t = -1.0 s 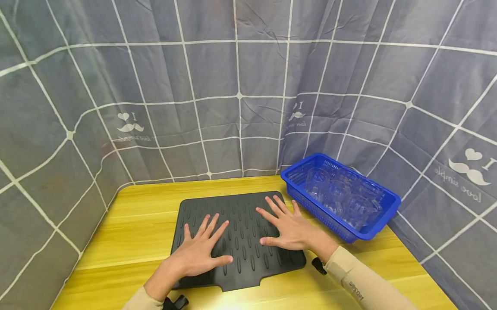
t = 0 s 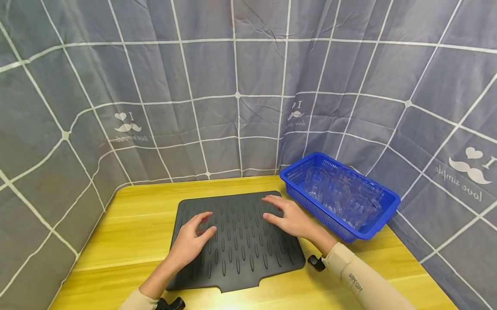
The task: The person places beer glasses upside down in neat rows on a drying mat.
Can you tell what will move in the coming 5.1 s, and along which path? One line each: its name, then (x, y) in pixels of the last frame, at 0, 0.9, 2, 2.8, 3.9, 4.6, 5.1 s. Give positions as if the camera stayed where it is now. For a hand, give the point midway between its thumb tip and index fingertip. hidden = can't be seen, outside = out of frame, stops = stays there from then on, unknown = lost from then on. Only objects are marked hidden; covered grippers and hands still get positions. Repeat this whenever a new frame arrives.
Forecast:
clear glass beer mug: (315, 183) (315, 183) (315, 183) (315, 183) (313, 182) (308, 173) (303, 164)
right hand: (259, 207) (278, 181) (304, 155) (305, 168) (306, 171) (308, 155) (306, 147)

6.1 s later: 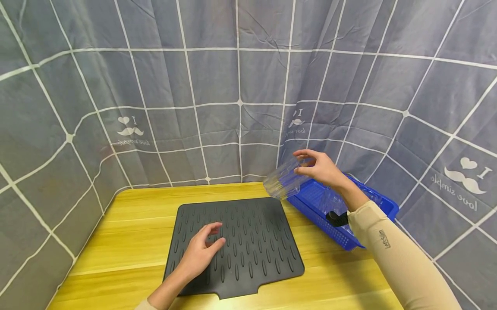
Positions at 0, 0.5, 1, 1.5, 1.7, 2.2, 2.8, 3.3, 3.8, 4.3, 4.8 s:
clear glass beer mug: (287, 179) (276, 191) (266, 203) (258, 213) (253, 216) (246, 221) (242, 225) (237, 223) (230, 223) (220, 217) (206, 209)
left hand: (222, 232) (223, 231) (224, 230) (223, 226) (223, 224) (224, 221) (222, 220) (219, 219) (213, 215) (202, 206) (193, 197)
right hand: (291, 163) (286, 174) (279, 185) (271, 197) (268, 201) (260, 207) (256, 212) (254, 211) (252, 213) (251, 219) (253, 224)

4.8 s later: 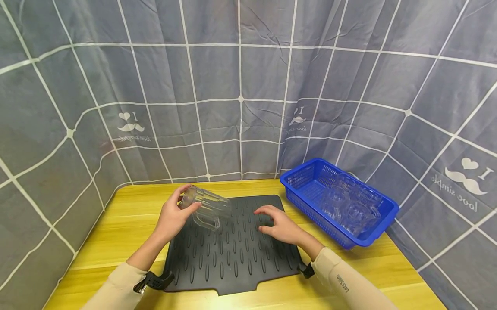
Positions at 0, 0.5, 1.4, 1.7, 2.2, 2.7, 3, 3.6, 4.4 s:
clear glass beer mug: (206, 206) (196, 204) (189, 202) stops
left hand: (193, 194) (188, 190) (185, 187) (186, 187) (188, 185) (190, 186) (192, 184) (205, 182) (225, 202)

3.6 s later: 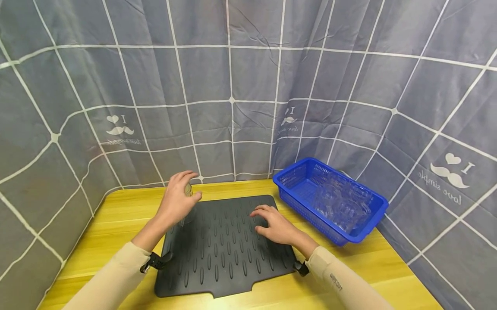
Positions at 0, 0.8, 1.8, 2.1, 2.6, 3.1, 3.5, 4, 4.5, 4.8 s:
left hand: (197, 184) (217, 203) (228, 228) (229, 232) (231, 234) (230, 235) stops
right hand: (249, 224) (252, 221) (258, 211) (265, 203) (280, 187) (299, 181) (309, 183) (313, 189) (314, 194) (315, 193)

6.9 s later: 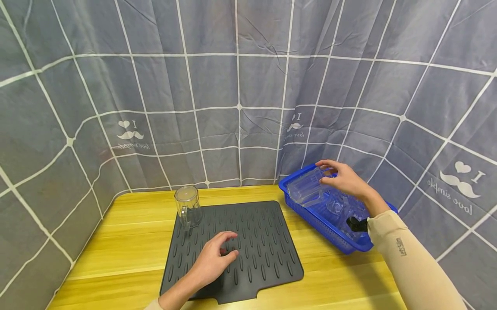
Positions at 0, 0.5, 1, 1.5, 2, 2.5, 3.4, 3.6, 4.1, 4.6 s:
clear glass beer mug: (308, 187) (295, 194) (284, 203) (276, 211) (267, 217) (260, 221) (251, 228) (250, 229) (248, 228) (243, 223)
left hand: (237, 244) (237, 244) (237, 243) (238, 240) (236, 233) (234, 227) (232, 225) (231, 224) (228, 220) (226, 212)
right hand: (315, 173) (304, 180) (295, 188) (288, 196) (281, 204) (274, 208) (266, 216) (266, 218) (263, 221) (259, 220)

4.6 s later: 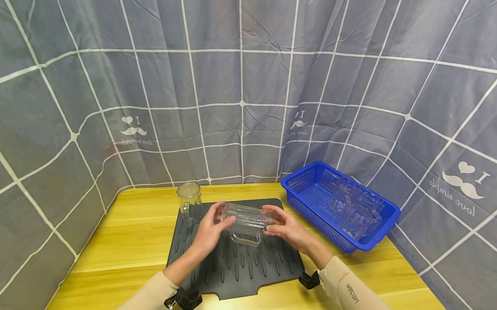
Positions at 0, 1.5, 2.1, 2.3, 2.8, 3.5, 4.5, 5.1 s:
clear glass beer mug: (245, 220) (232, 201) stops
left hand: (228, 209) (227, 184) stops
right hand: (261, 218) (262, 228) stops

